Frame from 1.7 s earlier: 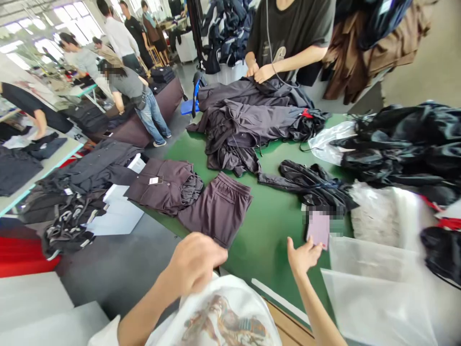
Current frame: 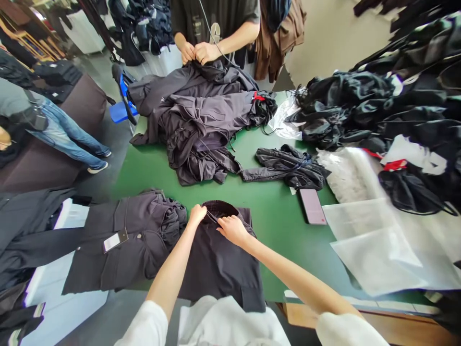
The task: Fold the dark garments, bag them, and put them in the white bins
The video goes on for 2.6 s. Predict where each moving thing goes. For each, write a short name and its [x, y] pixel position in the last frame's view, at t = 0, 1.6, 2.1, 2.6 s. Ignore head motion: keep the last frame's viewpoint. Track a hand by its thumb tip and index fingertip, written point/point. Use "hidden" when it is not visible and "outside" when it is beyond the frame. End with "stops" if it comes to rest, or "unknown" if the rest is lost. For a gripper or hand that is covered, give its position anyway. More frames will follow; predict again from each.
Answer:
folded dark trousers: [220, 258] [227, 254] [274, 243] [344, 292]
left hand: [205, 206]/[203, 206] [210, 264]/[197, 250] [258, 254]/[254, 237] [280, 251]/[313, 277]
right hand: [218, 227]/[220, 224] [231, 221]/[231, 206] [295, 248]/[293, 242] [386, 281]/[359, 266]

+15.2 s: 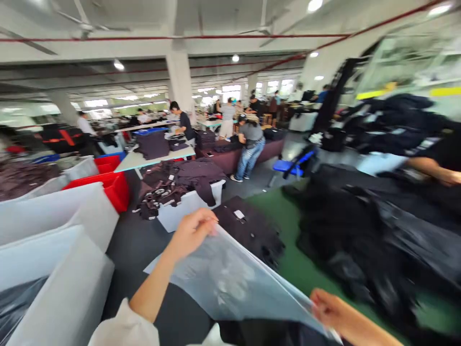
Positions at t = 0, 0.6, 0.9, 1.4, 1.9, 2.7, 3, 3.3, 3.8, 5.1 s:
dark hooded jacket with tag: [270, 334] [270, 334] [270, 334] [270, 334] [270, 334] [270, 334] outside outside outside outside
clear plastic bag: [234, 281] outside outside hidden outside outside outside outside outside outside
left hand: [215, 221]/[217, 224] [348, 297]/[340, 275] [367, 326]/[375, 332] [437, 300]/[412, 273] outside/[364, 336] [381, 338]/[374, 334] [373, 337]/[362, 331] [367, 339]/[356, 328] [353, 323]/[346, 319] [341, 313]/[339, 321]
right hand: [315, 308]/[327, 316] outside unknown

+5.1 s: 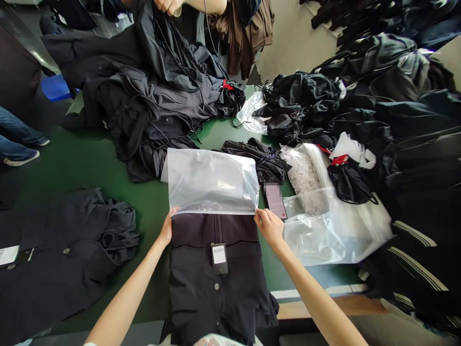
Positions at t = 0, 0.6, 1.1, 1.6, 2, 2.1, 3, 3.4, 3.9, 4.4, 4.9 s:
clear plastic bag: [212, 182] [210, 182] [212, 191] [216, 196] [216, 197] [217, 198] [217, 206] [217, 206] [216, 207] [216, 220] [216, 229]
left hand: [175, 209]/[180, 209] [174, 215]/[178, 215] [177, 229]/[182, 229] [179, 225]/[177, 218] [186, 226]/[187, 225] [184, 228]/[186, 226] [171, 242]/[173, 234] [169, 243]/[178, 244] [171, 240]/[176, 241] [169, 259]/[174, 260] [167, 272]/[164, 263]
right hand: [257, 212]/[255, 212] [252, 213]/[249, 213] [254, 221]/[251, 220] [258, 224]/[259, 218] [252, 220]/[249, 220] [252, 222]/[250, 223] [264, 243]/[264, 236] [261, 247]/[251, 246] [261, 244]/[257, 242] [262, 266]/[256, 264] [262, 275]/[263, 270]

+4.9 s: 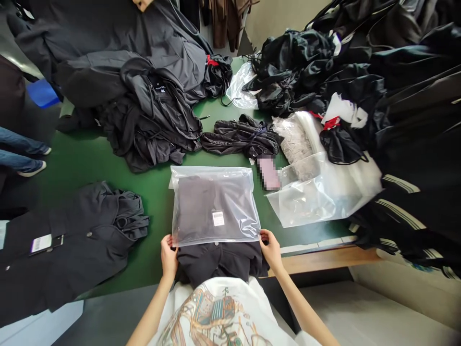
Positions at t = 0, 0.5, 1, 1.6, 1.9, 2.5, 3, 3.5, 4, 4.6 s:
dark hooded jacket with tag: [218, 229] [218, 229] [218, 231] [216, 231] [217, 227] [216, 214] [215, 219] stops
clear plastic bag: [215, 205] [214, 209] [217, 211] [215, 207] [217, 226] [216, 214] [219, 223] [216, 224] [213, 228] [213, 228]
left hand: [176, 243]/[173, 237] [178, 253]/[184, 245] [180, 251]/[184, 242] [182, 247]/[183, 249] [181, 278]/[180, 276] [178, 266]/[178, 253] [177, 284]/[178, 281] [174, 284]/[173, 289] [165, 282]/[167, 283] [156, 273]/[155, 264]
right hand: [258, 236]/[260, 233] [255, 238]/[251, 237] [256, 247]/[250, 240] [253, 248]/[247, 243] [260, 280]/[256, 274] [263, 267]/[256, 251] [231, 302]/[230, 295] [174, 294]/[176, 290] [184, 284]/[183, 288] [244, 298]/[250, 301]

